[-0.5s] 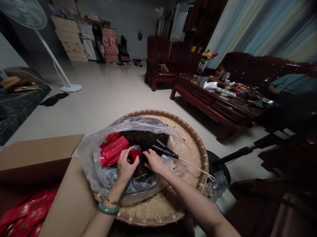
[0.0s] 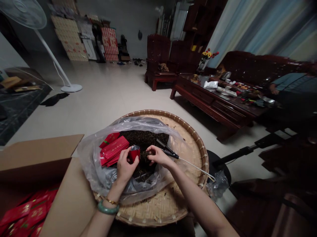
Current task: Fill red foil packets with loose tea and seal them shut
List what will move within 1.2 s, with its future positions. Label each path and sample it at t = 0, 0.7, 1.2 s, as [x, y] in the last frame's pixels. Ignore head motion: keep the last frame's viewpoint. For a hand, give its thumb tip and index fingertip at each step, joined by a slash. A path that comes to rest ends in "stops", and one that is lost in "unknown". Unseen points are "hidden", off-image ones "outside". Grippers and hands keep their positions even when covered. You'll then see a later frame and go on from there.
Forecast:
right hand: [148, 158]/[147, 152] [146, 163]/[143, 158] [161, 149]/[159, 145]

